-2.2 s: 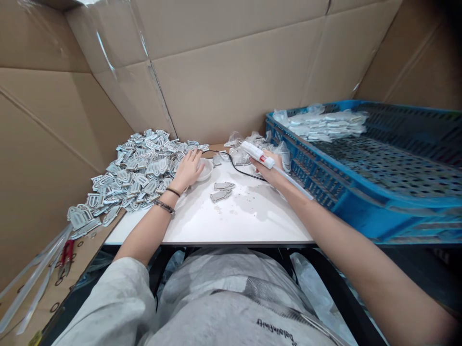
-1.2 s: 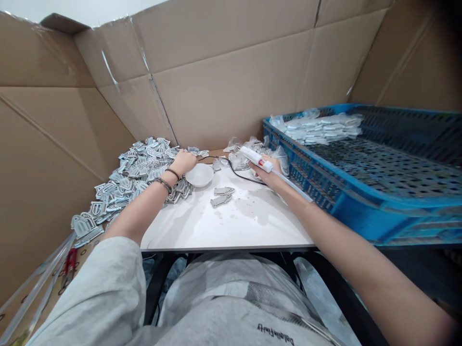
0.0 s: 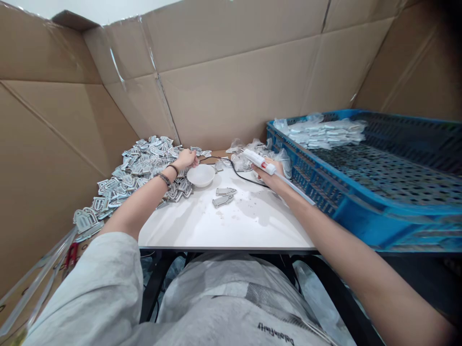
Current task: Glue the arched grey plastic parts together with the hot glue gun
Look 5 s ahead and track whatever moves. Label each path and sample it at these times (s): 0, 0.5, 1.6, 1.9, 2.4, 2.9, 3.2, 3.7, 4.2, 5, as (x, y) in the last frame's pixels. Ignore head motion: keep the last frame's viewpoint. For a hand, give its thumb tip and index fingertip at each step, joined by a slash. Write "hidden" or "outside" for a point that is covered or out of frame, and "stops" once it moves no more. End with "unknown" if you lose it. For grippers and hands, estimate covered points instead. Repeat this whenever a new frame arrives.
left hand: (198, 149)/(200, 161) (199, 151)/(203, 155) (199, 135)/(211, 137) (206, 150)/(214, 146) (198, 155)/(204, 156) (218, 147)/(204, 127) (216, 139)/(213, 137) (226, 172)/(221, 179) (218, 169)/(215, 172) (207, 165)/(207, 173)

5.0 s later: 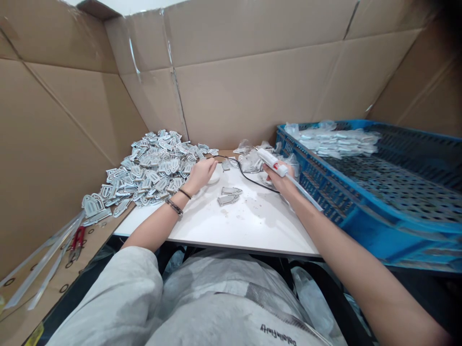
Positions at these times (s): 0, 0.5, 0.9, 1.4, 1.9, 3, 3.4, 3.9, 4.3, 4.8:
left hand: (217, 163)/(215, 170) (219, 167)/(209, 172) (217, 164)/(210, 169) (214, 160)/(210, 166) (214, 164)/(219, 156) (214, 143)/(207, 132) (220, 141)/(225, 149) (230, 154)/(226, 160) (229, 157)/(224, 160) (233, 189)/(237, 190)

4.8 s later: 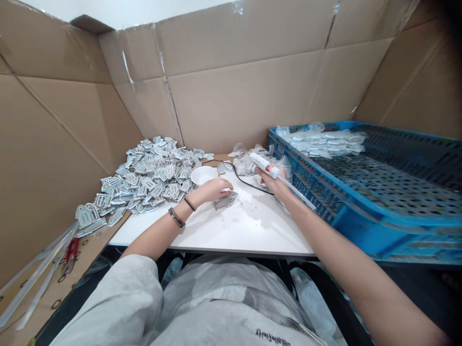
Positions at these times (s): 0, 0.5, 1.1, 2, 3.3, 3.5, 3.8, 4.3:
white hot glue gun: (266, 167) (266, 168) (265, 168) (263, 169) (261, 171) (260, 171) (254, 178) (251, 181)
arched grey plastic part: (230, 194) (230, 194) (230, 193) (223, 175) stops
left hand: (229, 193)/(233, 193) (227, 196)/(229, 196) (227, 195)/(228, 195) (228, 183)/(222, 179) (229, 178)/(221, 177) (227, 176)/(220, 176) (228, 178)/(222, 175) (230, 179)/(223, 176)
right hand: (255, 168)/(263, 174) (254, 168)/(262, 174) (255, 169)/(261, 174) (252, 170)/(259, 175) (250, 172)/(256, 177) (248, 174)/(256, 179) (244, 181)/(250, 184) (242, 184)/(248, 187)

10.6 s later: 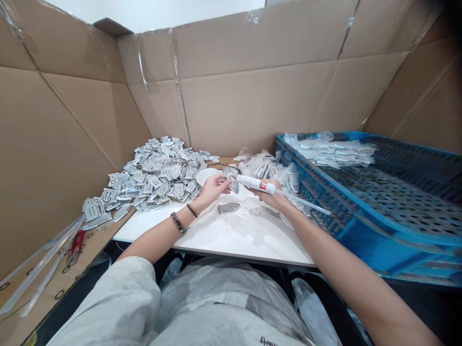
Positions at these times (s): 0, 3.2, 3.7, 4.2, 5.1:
arched grey plastic part: (232, 182) hidden hidden (101, 236) (188, 218)

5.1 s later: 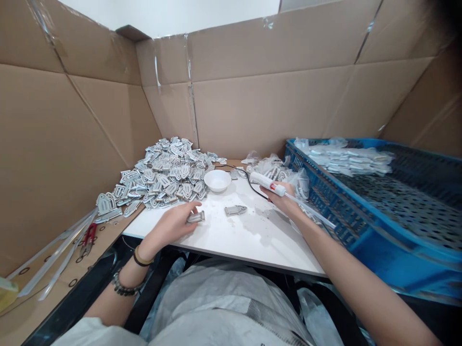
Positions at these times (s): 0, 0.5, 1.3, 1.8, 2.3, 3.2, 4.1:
arched grey plastic part: (196, 217) (214, 223) (222, 211) (230, 194) (239, 178) stops
arched grey plastic part: (235, 210) (235, 210) (235, 210) (252, 204) (242, 182) stops
left hand: (194, 222)/(200, 208) (213, 226)/(219, 215) (223, 208)/(225, 197) (254, 212)/(254, 207) (246, 182)/(244, 183) (243, 184)/(239, 186) (244, 184)/(241, 186)

